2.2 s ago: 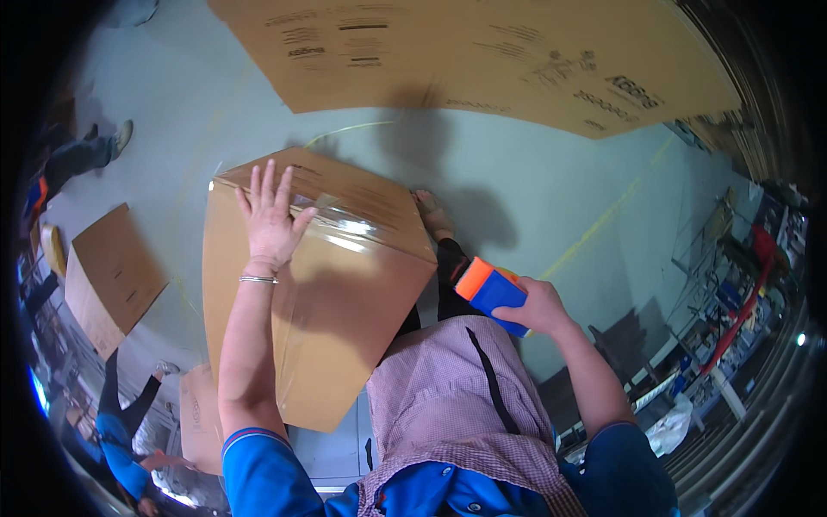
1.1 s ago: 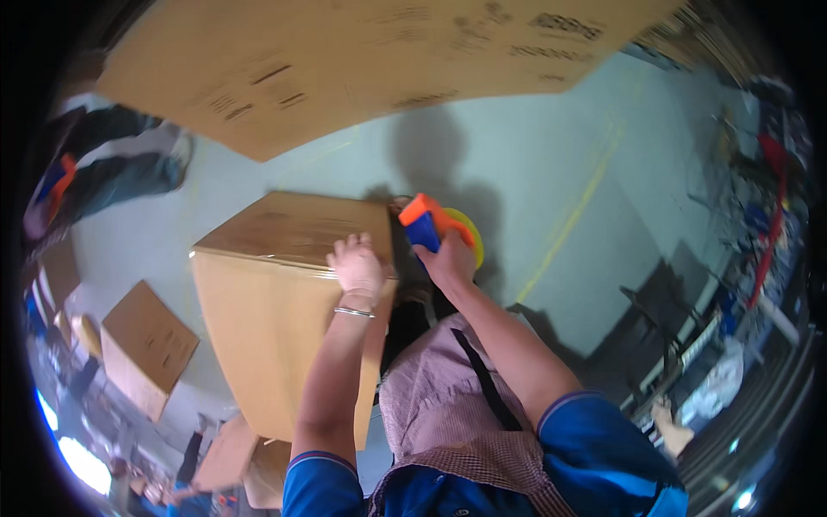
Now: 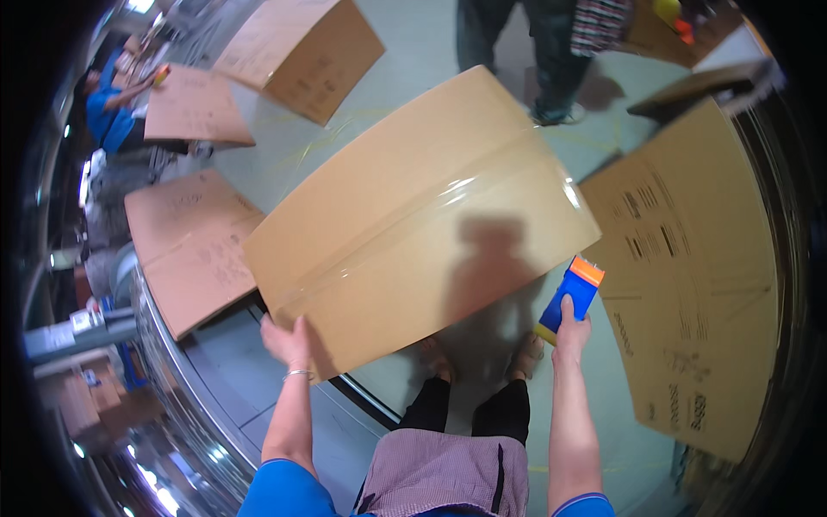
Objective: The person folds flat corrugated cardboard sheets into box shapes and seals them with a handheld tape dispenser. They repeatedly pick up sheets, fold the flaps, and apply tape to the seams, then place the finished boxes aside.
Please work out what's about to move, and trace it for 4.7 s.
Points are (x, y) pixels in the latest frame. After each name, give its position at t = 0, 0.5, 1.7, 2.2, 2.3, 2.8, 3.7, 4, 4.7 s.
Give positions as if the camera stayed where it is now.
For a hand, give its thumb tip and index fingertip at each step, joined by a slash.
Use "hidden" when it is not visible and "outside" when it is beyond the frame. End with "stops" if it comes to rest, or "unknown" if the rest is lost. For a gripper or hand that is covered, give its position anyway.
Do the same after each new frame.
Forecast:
blue and orange tape dispenser: (570, 297) (501, 341) (420, 418) (420, 423) (421, 421) (428, 389) (505, 408) (567, 409) (551, 371)
large brown Buggy cardboard box: (420, 226) (433, 238) (433, 238) (433, 238) (433, 238) (433, 238) (448, 255) (452, 255) (454, 248)
left hand: (301, 327)/(272, 327) (387, 366)/(391, 368) (371, 402)/(372, 399) (373, 400)/(376, 400) (356, 377)/(357, 379) (329, 309)/(330, 310) (383, 348)/(368, 312) (382, 352)/(363, 312) (500, 377)/(529, 356)
right hand: (562, 295)/(560, 300) (486, 370)/(507, 345) (420, 449)/(438, 411) (426, 453)/(437, 414) (426, 450)/(442, 413) (420, 404)/(450, 389) (501, 431)/(528, 409) (556, 422)/(578, 412) (546, 371)/(552, 379)

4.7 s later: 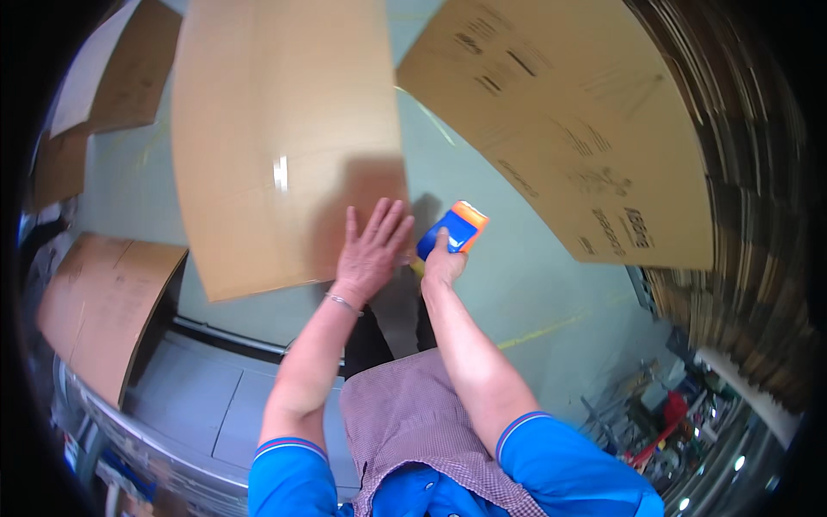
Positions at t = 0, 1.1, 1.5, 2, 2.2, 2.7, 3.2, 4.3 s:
blue and orange tape dispenser: (452, 233) (464, 216) (422, 206) (376, 225) (473, 261) (504, 336) (544, 340) (705, 271)
large brown Buggy cardboard box: (287, 142) (300, 107) (281, 98) (199, 79) (186, 53) stops
large brown Buggy cardboard box: (569, 129) (569, 129) (569, 129) (569, 129) (569, 129) (569, 129) (599, 158) (596, 200)
left hand: (394, 255)/(412, 218) (236, 286)/(237, 285) (229, 259)/(228, 261) (173, 222)/(185, 213) (105, 183)/(105, 180) (526, 111)/(528, 103) (637, 124)/(661, 109) (629, 202)/(633, 168)
right hand: (446, 233)/(458, 242) (448, 218)/(463, 228) (400, 213)/(423, 220) (368, 242)/(391, 231) (455, 273)/(480, 275) (501, 344)/(506, 338) (543, 349)/(539, 341) (688, 289)/(701, 283)

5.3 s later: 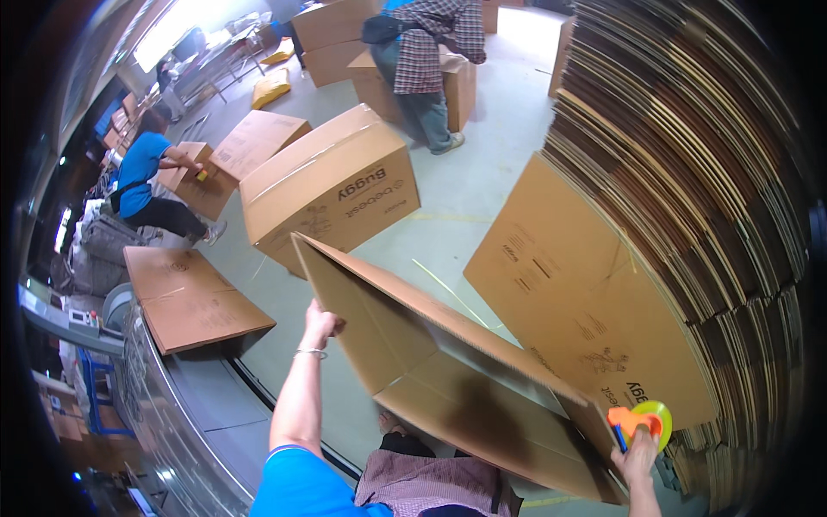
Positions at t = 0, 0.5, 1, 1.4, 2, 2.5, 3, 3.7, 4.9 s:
blue and orange tape dispenser: (640, 427) (562, 307) (550, 297) (453, 323) (457, 342) (446, 338) (327, 346) (377, 229) (326, 356)
large brown Buggy cardboard box: (459, 375) (379, 357) (387, 351) (377, 361) (380, 368) (371, 362) (359, 343) (368, 355) (329, 357)
left hand: (341, 314)/(334, 300) (247, 361)/(246, 339) (299, 368)/(294, 350) (312, 379)/(299, 352) (301, 382)/(301, 364) (334, 454)/(323, 446) (338, 423)/(323, 420) (355, 370)/(343, 357) (312, 378)/(315, 374)
right hand: (617, 452)/(634, 439) (540, 317)/(561, 320) (522, 305)/(542, 307) (433, 342)/(457, 332) (456, 357)/(455, 349) (438, 362)/(443, 349) (325, 369)/(330, 355) (375, 253)/(384, 234) (328, 360)/(333, 353)

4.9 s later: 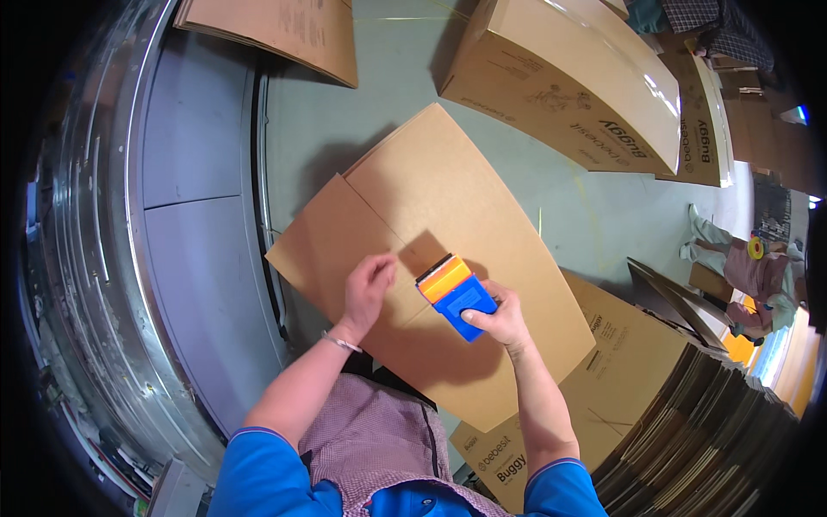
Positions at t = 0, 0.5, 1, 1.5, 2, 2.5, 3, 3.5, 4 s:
blue and orange tape dispenser: (457, 296) (456, 299) (433, 270) (390, 235) (403, 261) (523, 372) (545, 397) (532, 375) (512, 411)
large brown Buggy cardboard box: (433, 265) (433, 265) (433, 265) (428, 261) (454, 273) (461, 294) (495, 313) (502, 320) (508, 327)
left hand: (394, 278)/(402, 274) (428, 247)/(439, 263) (372, 193)/(376, 198) (343, 173)/(342, 168) (366, 164)/(352, 155) (402, 203)/(400, 168) (491, 306)/(510, 279) unknown
right hand: (461, 313)/(466, 297) (461, 318)/(466, 301) (433, 290)/(446, 273) (382, 234)/(413, 244) (400, 279)/(426, 273) (519, 380)/(534, 384) (544, 410)/(550, 404) (519, 377)/(522, 373) (509, 417)/(510, 414)

